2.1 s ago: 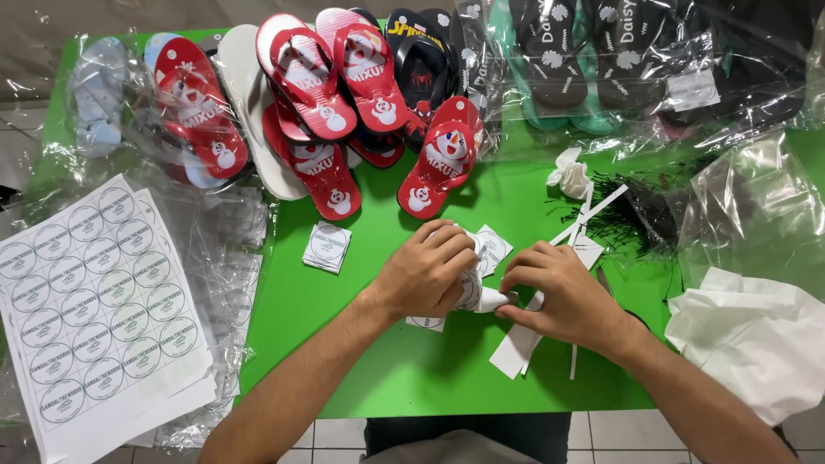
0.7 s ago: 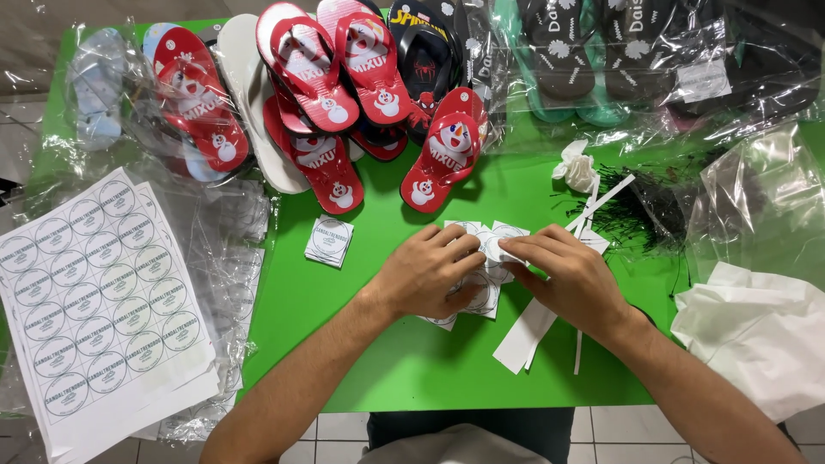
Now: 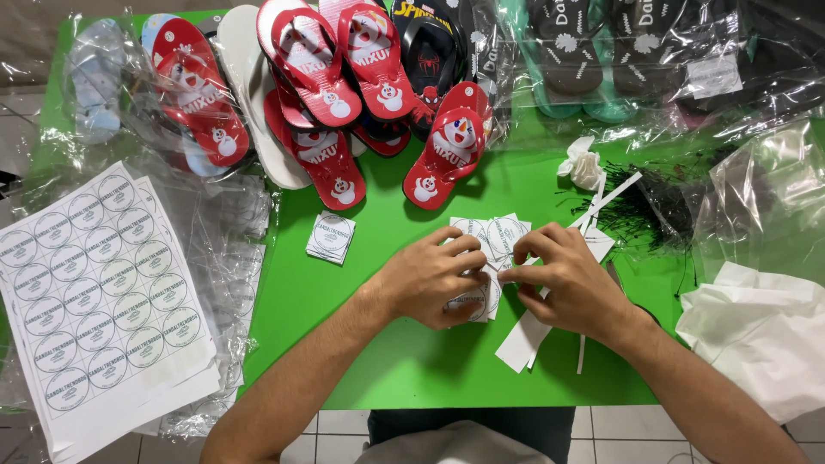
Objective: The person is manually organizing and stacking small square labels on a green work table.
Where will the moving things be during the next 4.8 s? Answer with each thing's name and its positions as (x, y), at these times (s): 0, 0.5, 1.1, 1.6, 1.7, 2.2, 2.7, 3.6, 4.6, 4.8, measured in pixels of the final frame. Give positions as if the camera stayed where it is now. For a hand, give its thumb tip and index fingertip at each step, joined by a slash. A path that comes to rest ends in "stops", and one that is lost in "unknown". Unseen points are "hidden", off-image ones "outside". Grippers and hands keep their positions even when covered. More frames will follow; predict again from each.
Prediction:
small stack of square labels: hidden hidden hidden hidden hidden hidden hidden (475, 236) (507, 251) (483, 232)
left hand: (480, 300)/(470, 286) (472, 299)/(460, 290) (450, 265)/(452, 266) (443, 258)/(447, 263) (445, 260)/(449, 265) (450, 265)/(453, 270) (487, 269)/(485, 269) (463, 232)/(461, 230) (493, 258)/(506, 243) (470, 237)/(482, 222)
right hand: (521, 281)/(506, 281) (514, 287)/(502, 285) (493, 287)/(489, 271) (494, 285)/(497, 278) (499, 282)/(499, 273) (525, 249)/(525, 246) (511, 268)/(511, 274) (535, 238)/(532, 215) (517, 269)/(530, 265) (539, 230)/(543, 237)

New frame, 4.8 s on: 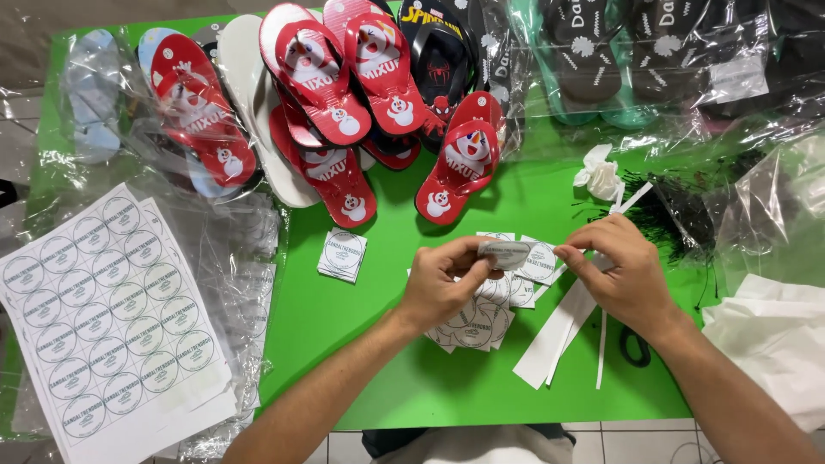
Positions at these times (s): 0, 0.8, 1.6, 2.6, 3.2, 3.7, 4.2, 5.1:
small stack of square labels: (504, 255) (495, 248) (503, 256) (523, 263) (525, 266) (511, 256) (487, 238) (493, 244)
square white label with round logo: (540, 262) (545, 277) (553, 244) (555, 257) (550, 260) hidden hidden hidden
left hand: (491, 261)/(502, 245) (485, 256)/(496, 237) (494, 265)/(506, 243) (511, 269)/(524, 250) (512, 278)/(527, 256) (500, 266)/(509, 244) (480, 246)/(484, 224) (486, 254)/(490, 217)
right hand: (560, 249)/(563, 256) (545, 265)/(545, 257) (560, 265)/(570, 224) (548, 273)/(541, 253) (545, 274)/(535, 246) (544, 268)/(540, 241) (518, 283)/(514, 267) (537, 268)/(531, 244)

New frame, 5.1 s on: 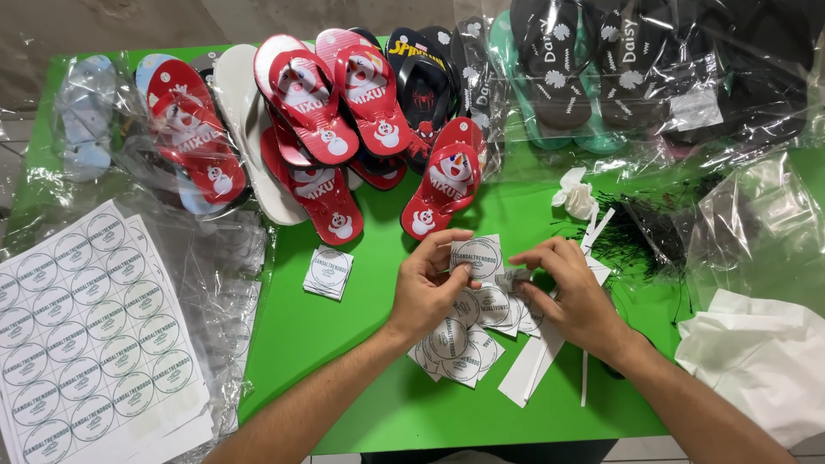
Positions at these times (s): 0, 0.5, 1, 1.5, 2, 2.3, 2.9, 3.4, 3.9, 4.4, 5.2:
small stack of square labels: (476, 258) (492, 272) (502, 284) (505, 286) (513, 293) (513, 294) (508, 302) (468, 264) (466, 268) (465, 270) (499, 288)
square white label with round logo: (513, 278) (542, 270) (519, 283) hidden hidden hidden hidden hidden hidden hidden hidden
square white label with round logo: hidden hidden hidden hidden hidden hidden hidden hidden (504, 281) (532, 267) (509, 284)
left hand: (469, 268)/(472, 231) (479, 281)/(492, 249) (494, 287)/(507, 260) (494, 294)/(508, 258) (500, 302)/(509, 262) (499, 299)/(500, 263) (502, 285)/(509, 293) (451, 252)/(467, 255) (445, 252)/(468, 257) (448, 257)/(467, 260) (484, 289)/(484, 286)
right hand: (520, 284)/(513, 260) (533, 277)/(537, 253) (515, 296)/(526, 262) (520, 288)/(528, 267) (505, 308)/(511, 270) (501, 317)/(508, 275) (500, 321)/(514, 293) (502, 304)/(497, 278) (505, 300)/(510, 293) (542, 267)/(545, 261) (526, 289)/(537, 284)

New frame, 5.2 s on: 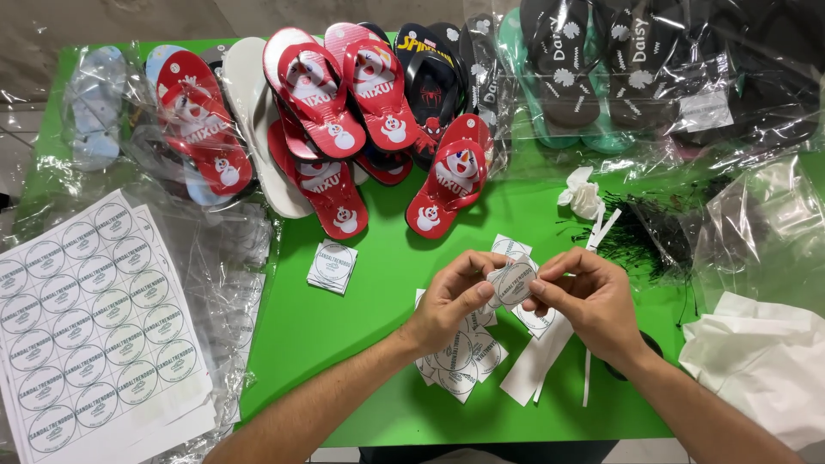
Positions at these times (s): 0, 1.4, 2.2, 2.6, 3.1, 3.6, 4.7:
small stack of square labels: (504, 285) (512, 295) (472, 265) (473, 265) (514, 288) (513, 295) (468, 267)
square white label with round logo: hidden hidden (541, 286) (543, 270) (519, 284) hidden hidden
left hand: (490, 285)/(490, 283) (515, 295)/(514, 296) (464, 260)/(473, 258) (466, 262)/(475, 261) (505, 295)/(504, 289) (516, 306)/(513, 297) (459, 263)/(471, 260)
right hand: (531, 286)/(543, 281) (507, 313)/(518, 312) (514, 288)/(530, 238) (554, 264)/(555, 251) (524, 291)/(538, 274) (503, 313)/(518, 298) (519, 277)/(518, 244)

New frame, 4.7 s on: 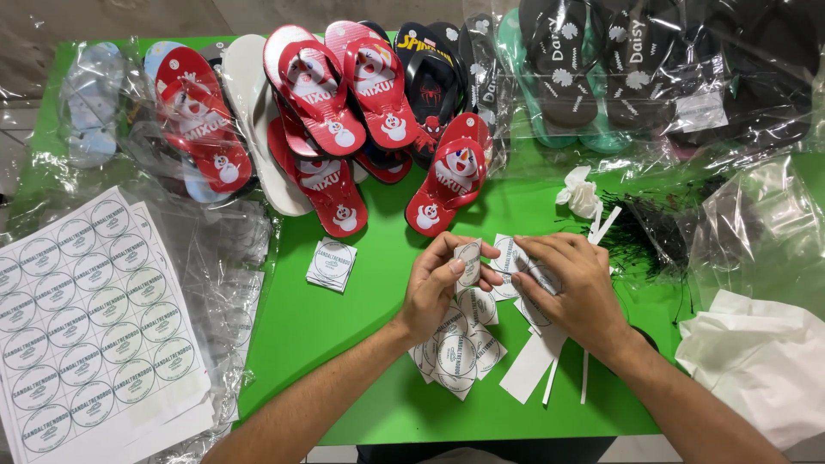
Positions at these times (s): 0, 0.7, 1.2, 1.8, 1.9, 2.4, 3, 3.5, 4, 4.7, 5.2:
small stack of square labels: (468, 264) (490, 260) (507, 271) (500, 272) (492, 269) (489, 269) (483, 270) (490, 264) (509, 278) (504, 275) (489, 273)
square white label with round logo: hidden hidden hidden hidden hidden (540, 279) (543, 274) (535, 269) (513, 276) hidden hidden
left hand: (460, 260)/(471, 257) (497, 276)/(487, 270) (509, 292)/(499, 282) (502, 283)/(494, 278) (491, 273)/(484, 271) (487, 272)/(480, 268) (479, 271)/(478, 268) (489, 275)/(488, 228) (507, 295)/(517, 248) (505, 289)/(516, 255) (490, 278)/(503, 247)
right hand: (519, 274)/(517, 242) (535, 277)/(535, 262) (502, 307)/(509, 280) (521, 296)/(526, 281) (539, 268)/(538, 253) (533, 274)/(542, 258) (561, 248)/(545, 244) (554, 261)/(548, 261) (527, 279)/(533, 270) (532, 271)/(540, 269) (528, 288)/(532, 257)

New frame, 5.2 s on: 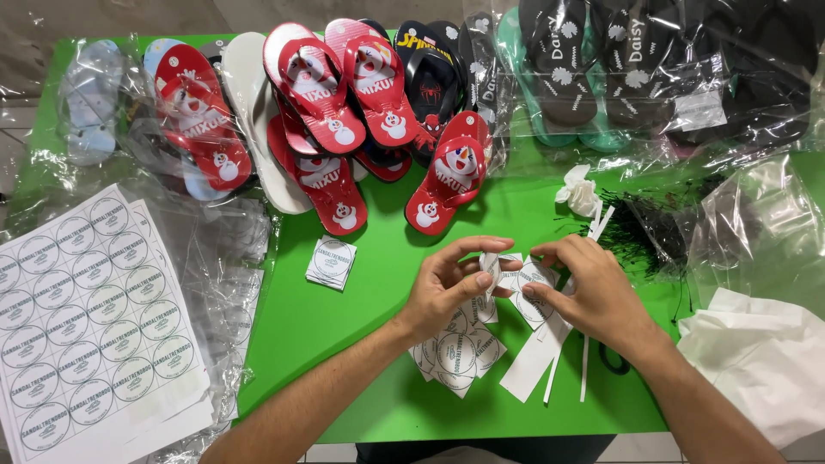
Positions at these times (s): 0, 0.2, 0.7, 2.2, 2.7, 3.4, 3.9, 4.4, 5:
small stack of square labels: (490, 271) (489, 271) (493, 272) (514, 286) (504, 276) (494, 268) (494, 269) (494, 272) (517, 290)
square white label with round logo: (536, 281) (538, 279) (546, 272) (521, 288) hidden hidden hidden hidden hidden
square white label with round logo: hidden hidden hidden hidden (530, 290) (528, 292) (535, 293) (546, 276) (523, 289)
left hand: (492, 275)/(505, 245) (493, 275)/(507, 246) (495, 276)/(509, 247) (520, 306)/(530, 263) (518, 298)/(524, 252) (506, 285)/(511, 240) (508, 290)/(512, 245) (507, 293)/(513, 248) (518, 314)/(533, 264)
right hand: (529, 287)/(533, 255) (531, 285)/(530, 257) (533, 281)/(533, 244) (522, 276)/(545, 277) (531, 268)/(541, 262) (525, 297)/(525, 273) (522, 304)/(521, 263) (547, 269)/(547, 259) (529, 286)/(547, 281)

